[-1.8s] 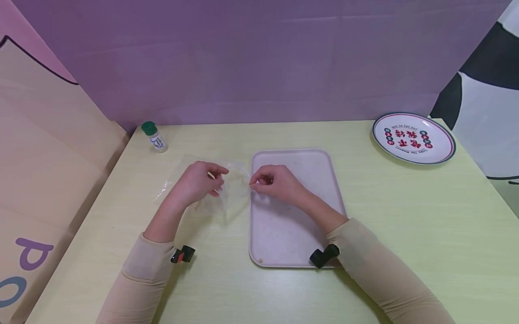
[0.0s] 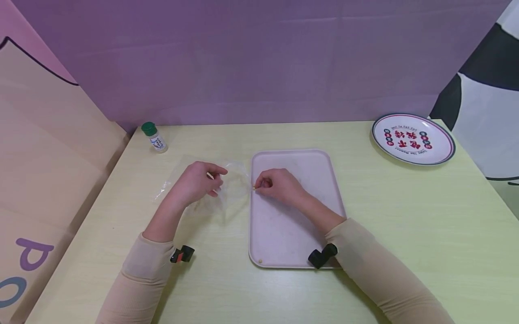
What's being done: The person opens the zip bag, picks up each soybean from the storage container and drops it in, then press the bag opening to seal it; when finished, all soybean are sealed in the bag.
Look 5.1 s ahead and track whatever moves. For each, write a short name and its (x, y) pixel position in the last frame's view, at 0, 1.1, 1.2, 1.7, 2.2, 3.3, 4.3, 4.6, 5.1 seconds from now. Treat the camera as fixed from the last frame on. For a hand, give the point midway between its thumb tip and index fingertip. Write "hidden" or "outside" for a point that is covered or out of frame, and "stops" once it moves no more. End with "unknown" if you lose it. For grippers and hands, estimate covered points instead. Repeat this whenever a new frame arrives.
right hand: (268, 189) (268, 187) (267, 185) (263, 183) (258, 186) (261, 174) (263, 182) stops

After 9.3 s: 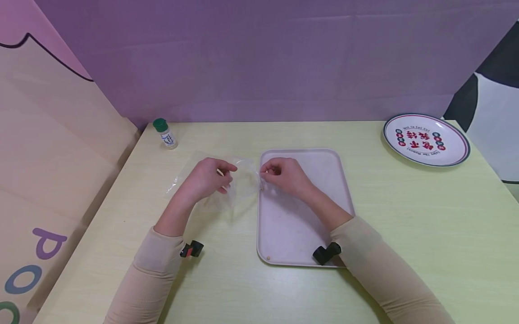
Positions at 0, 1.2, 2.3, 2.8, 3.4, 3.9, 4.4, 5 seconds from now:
right hand: (272, 175) (265, 183) (265, 179) (269, 172) (272, 180) (272, 184) stops

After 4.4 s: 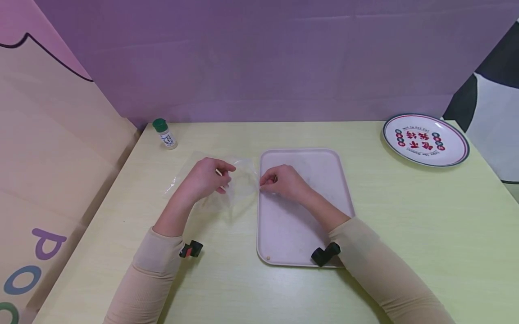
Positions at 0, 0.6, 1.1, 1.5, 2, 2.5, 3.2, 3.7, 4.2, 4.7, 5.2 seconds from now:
small yellow soybean: (261, 189) (261, 189) (261, 188) (261, 183) (259, 174) (255, 178) (253, 181) (253, 184) hidden hidden hidden
right hand: (271, 186) (272, 188) (273, 187) (273, 183) (270, 176) (267, 177) (265, 182) (264, 185) (265, 183) (264, 198) (265, 214)

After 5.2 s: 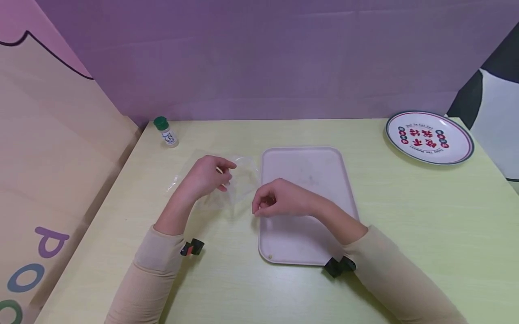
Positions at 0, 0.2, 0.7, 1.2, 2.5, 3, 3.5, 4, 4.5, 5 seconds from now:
small yellow soybean: (270, 257) (270, 257) (270, 257) (270, 257) (269, 257) (264, 251) (263, 239) (259, 222) (259, 199) (258, 185)
right hand: (266, 212) (268, 219) (274, 233) (277, 243) (279, 254) (276, 247) (274, 236) (270, 221) (270, 198) (270, 185)

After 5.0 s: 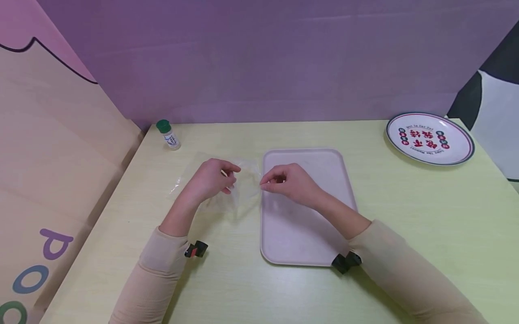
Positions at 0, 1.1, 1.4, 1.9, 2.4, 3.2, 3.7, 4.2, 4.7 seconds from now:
clear plastic zip bag: (219, 187) (218, 187) (218, 187) (218, 186) (220, 184) (231, 177) (240, 177) stops
left hand: (248, 175) (248, 176) (249, 176) (249, 176) (248, 174) (249, 174) (255, 177) (252, 168) (247, 160)
right hand: (272, 186) (267, 186) (267, 186) (271, 180) (275, 178) (280, 167) (279, 170) (282, 169) (282, 173)

